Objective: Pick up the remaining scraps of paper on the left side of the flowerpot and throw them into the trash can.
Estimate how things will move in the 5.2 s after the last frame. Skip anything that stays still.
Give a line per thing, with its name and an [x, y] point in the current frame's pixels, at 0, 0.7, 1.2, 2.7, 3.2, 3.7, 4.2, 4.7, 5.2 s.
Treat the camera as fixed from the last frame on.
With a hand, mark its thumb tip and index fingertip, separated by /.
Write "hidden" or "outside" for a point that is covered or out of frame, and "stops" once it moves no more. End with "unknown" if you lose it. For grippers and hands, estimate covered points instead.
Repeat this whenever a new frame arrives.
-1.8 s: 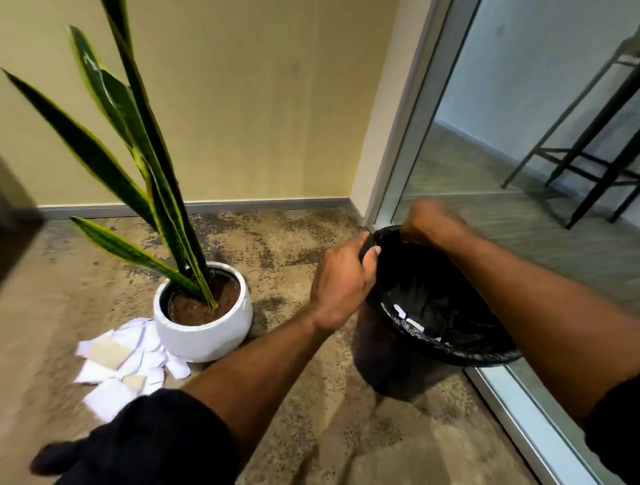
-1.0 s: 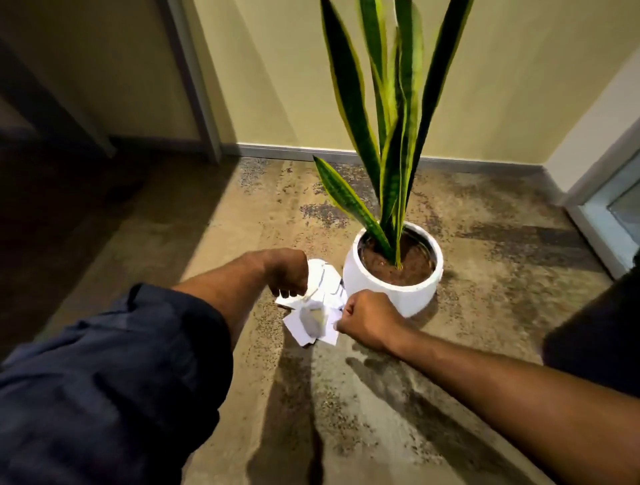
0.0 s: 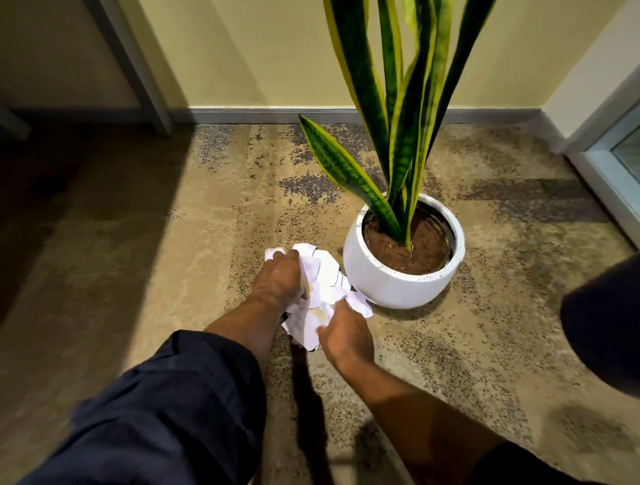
bunch of white paper scraps: [306, 280] [320, 291] [380, 314] outside outside hidden hidden hidden hidden
bunch of white paper scraps: [316, 322] [354, 326] [473, 335] outside outside hidden hidden hidden hidden
bunch of beige and white paper scraps: hidden [313, 314] [313, 314] [313, 314] [313, 314] [313, 314] [313, 314] [306, 298] [302, 297]
left hand: [296, 286]/[291, 253] [331, 282]/[329, 266] [403, 301]/[393, 289] outside outside [560, 187]/[581, 184] [305, 294]/[305, 276] [330, 311]/[282, 275] [316, 302]/[280, 281]
right hand: [320, 323]/[334, 309] [366, 326]/[367, 323] [481, 312]/[493, 320] outside outside [560, 204]/[579, 209] [344, 311]/[350, 302] [329, 312]/[324, 290] [330, 309]/[317, 271]

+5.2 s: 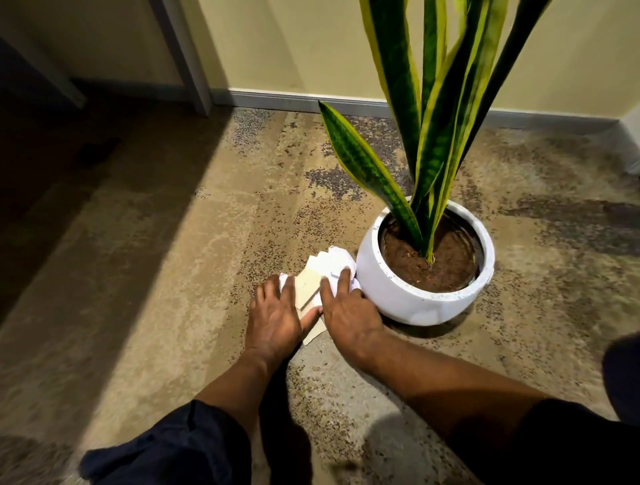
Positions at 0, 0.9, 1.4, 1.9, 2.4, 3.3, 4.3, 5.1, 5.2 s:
bunch of beige and white paper scraps: [307, 295] [302, 291] [303, 293] [301, 294] [304, 291] [495, 374] hidden hidden hidden
small white paper scrap: hidden hidden hidden [326, 295] [332, 298] [570, 366] outside hidden hidden
left hand: [320, 303]/[288, 274] [304, 298]/[288, 276] [321, 314]/[296, 276] [320, 313]/[301, 285] [311, 317]/[298, 287] [524, 375]/[478, 350] outside [328, 317]/[301, 275] [339, 328]/[304, 276]
right hand: [335, 312]/[327, 270] [333, 311]/[324, 282] [325, 298]/[317, 252] [336, 305]/[331, 280] [341, 304]/[335, 297] [577, 356]/[598, 380] outside [349, 321]/[343, 295] [351, 316]/[339, 293]

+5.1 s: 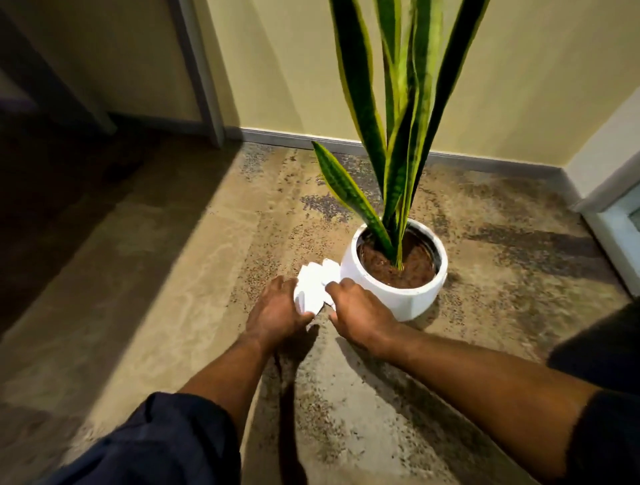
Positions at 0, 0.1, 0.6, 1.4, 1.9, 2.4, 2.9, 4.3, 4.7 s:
small bunch of white paper scraps: [308, 295] [308, 295] [301, 291] [298, 290] [313, 286] [378, 275] [611, 258] hidden hidden
bunch of white paper scraps: [329, 277] [329, 277] [325, 275] [330, 284] [328, 291] [414, 302] outside outside outside
left hand: [315, 313]/[293, 278] [324, 323]/[297, 280] [320, 318]/[298, 285] [304, 310]/[302, 286] [308, 285]/[309, 286] [375, 272]/[376, 285] [613, 229]/[604, 227] outside [371, 300]/[387, 301]
right hand: [331, 311]/[327, 291] [334, 309]/[324, 291] [316, 294]/[309, 267] [319, 302]/[316, 282] [334, 290]/[330, 277] [450, 293]/[436, 299] outside outside [410, 301]/[420, 307]

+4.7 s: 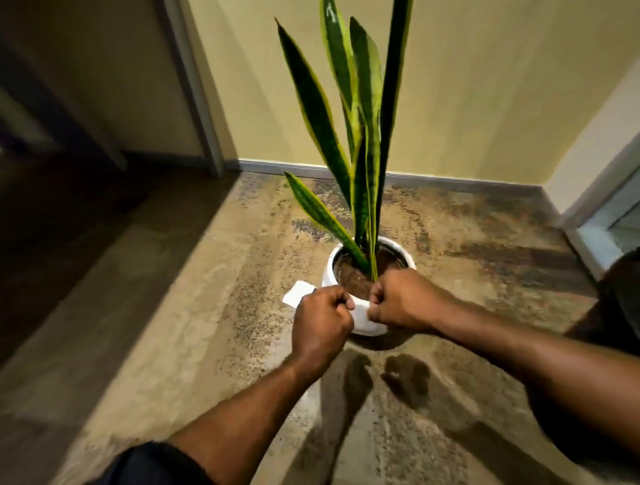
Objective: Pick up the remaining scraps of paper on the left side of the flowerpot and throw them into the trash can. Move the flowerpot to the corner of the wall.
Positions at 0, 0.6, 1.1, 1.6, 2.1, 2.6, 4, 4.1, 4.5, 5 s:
snake plant in white pot: [369, 282] [369, 282] [369, 282] [369, 282] [369, 282] [369, 282] [454, 190] [499, 128] [549, 58] [548, 110]
rectangular white paper scrap: [298, 294] [300, 289] [297, 290] [320, 315] [546, 290] hidden hidden hidden hidden hidden
narrow white paper scrap: [331, 329] [326, 325] [321, 325] [358, 334] [593, 318] hidden hidden hidden hidden hidden
left hand: [337, 310]/[352, 311] [308, 292]/[287, 288] [297, 297]/[285, 290] [317, 326]/[320, 326] [536, 288]/[518, 303] outside [433, 170]/[404, 187] [481, 89]/[442, 120] [531, 21]/[495, 50] [527, 87]/[508, 91]
right hand: [371, 311]/[380, 316] [329, 341]/[318, 311] [330, 339]/[320, 328] [362, 332]/[364, 331] [600, 320]/[599, 311] outside [499, 213]/[491, 203] [546, 151]/[534, 153] [576, 75]/[575, 85] [576, 132]/[570, 145]

